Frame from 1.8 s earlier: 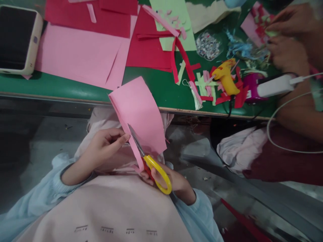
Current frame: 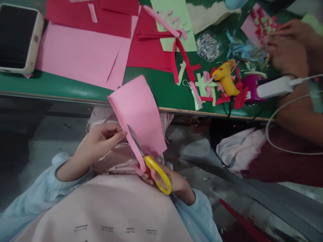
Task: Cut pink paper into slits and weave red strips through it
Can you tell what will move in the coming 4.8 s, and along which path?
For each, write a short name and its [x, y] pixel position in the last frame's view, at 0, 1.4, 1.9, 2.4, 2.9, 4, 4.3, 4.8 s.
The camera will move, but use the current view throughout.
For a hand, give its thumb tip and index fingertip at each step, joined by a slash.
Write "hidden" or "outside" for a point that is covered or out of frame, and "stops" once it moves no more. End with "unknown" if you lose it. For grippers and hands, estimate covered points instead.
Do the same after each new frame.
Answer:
right hand: [151, 171]/[145, 173] [149, 170]/[147, 173] [148, 171]/[148, 174] [149, 173]/[144, 170] [148, 170]/[142, 169] [148, 171]/[146, 173] [146, 168]/[147, 172] [148, 169]/[142, 167]

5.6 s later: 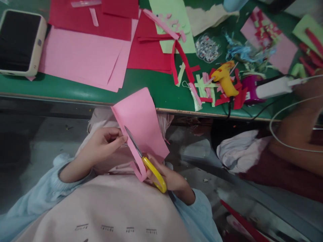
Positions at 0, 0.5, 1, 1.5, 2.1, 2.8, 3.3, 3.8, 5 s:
left hand: [129, 137]/[123, 147] [126, 132]/[116, 145] [126, 134]/[121, 144] [125, 134]/[124, 142] [127, 135]/[123, 143] [127, 136]/[124, 146] [128, 136]/[123, 146] [127, 134]/[121, 144] [127, 133]/[121, 143]
right hand: [145, 170]/[139, 165] [149, 169]/[146, 173] [150, 171]/[143, 169] [149, 167]/[145, 172] [148, 164]/[138, 165] [148, 168]/[138, 155] [148, 166]/[137, 164] [144, 172]/[139, 156] [146, 178]/[141, 151]

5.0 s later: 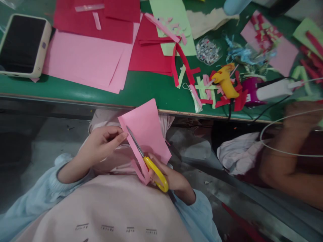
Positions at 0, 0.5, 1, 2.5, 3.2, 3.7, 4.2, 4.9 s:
pink paper sheet: [147, 131] [148, 132] [148, 132] [149, 134] [151, 135] stops
right hand: [147, 179]/[141, 152] [146, 167]/[138, 153] [145, 163]/[135, 167] [150, 182]/[140, 152] [145, 173]/[137, 154] [145, 171]/[136, 155] unknown

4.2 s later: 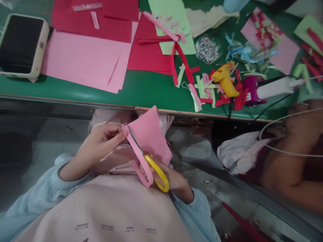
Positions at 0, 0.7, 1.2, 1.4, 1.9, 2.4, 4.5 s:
scissors with yellow and red handles: [145, 157] [146, 157] [145, 154] [144, 151] [140, 137] [132, 111] [148, 73]
pink paper sheet: [150, 134] [151, 136] [150, 132] [149, 130] [146, 116] [145, 99] [156, 84]
long pink paper strip: [143, 160] [142, 161] [141, 158] [140, 155] [131, 134] [121, 110] [48, 15]
left hand: [127, 132]/[120, 144] [128, 133]/[123, 145] [127, 130]/[120, 142] [126, 127]/[119, 140] [117, 105]/[107, 120] [107, 76]/[95, 94] [55, 20]/outside

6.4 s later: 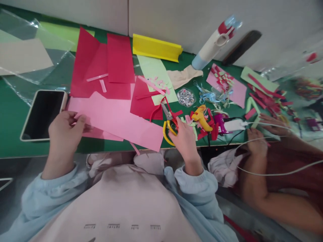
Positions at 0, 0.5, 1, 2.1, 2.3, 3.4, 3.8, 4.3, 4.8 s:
long pink paper strip: [111, 134] [111, 137] [108, 137] [120, 139] stops
left hand: [86, 119]/[81, 116] [89, 126]/[84, 124] [89, 134]/[86, 134] [114, 140]/[114, 142] [111, 140]/[112, 143] [116, 142]/[116, 143] [115, 140]/[114, 143] [116, 141]/[118, 141] [113, 140]/[112, 144]
right hand: [171, 131]/[175, 118] [169, 129]/[172, 121] [136, 142]/[135, 133] [131, 142]/[131, 133] stops

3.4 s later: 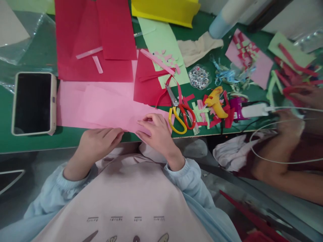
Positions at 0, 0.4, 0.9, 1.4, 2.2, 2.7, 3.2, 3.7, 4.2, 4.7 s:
pink paper sheet: [124, 110] [124, 110] [124, 110] [124, 110] [127, 113] [121, 114] [107, 94] [110, 92] [114, 100] [114, 100]
long pink paper strip: [124, 131] [124, 131] [124, 131] [124, 130] [138, 135] [138, 135] [138, 135] [134, 131] [134, 139] [135, 148]
left hand: [120, 134]/[120, 134] [119, 131]/[117, 134] [120, 132]/[121, 132] [116, 131]/[115, 136] [119, 143]/[124, 143] [118, 144]/[122, 141] [120, 142]/[124, 141] [140, 140]/[141, 140] [142, 157]/[154, 155] [133, 155]/[134, 161]
right hand: [136, 131]/[136, 122] [135, 131]/[135, 122] [135, 132]/[135, 122] [136, 132]/[135, 122] [163, 134]/[159, 124] [158, 138]/[157, 131] [154, 112]/[148, 108] [156, 102]/[151, 100] [146, 144]/[135, 140] [145, 157]/[139, 157]

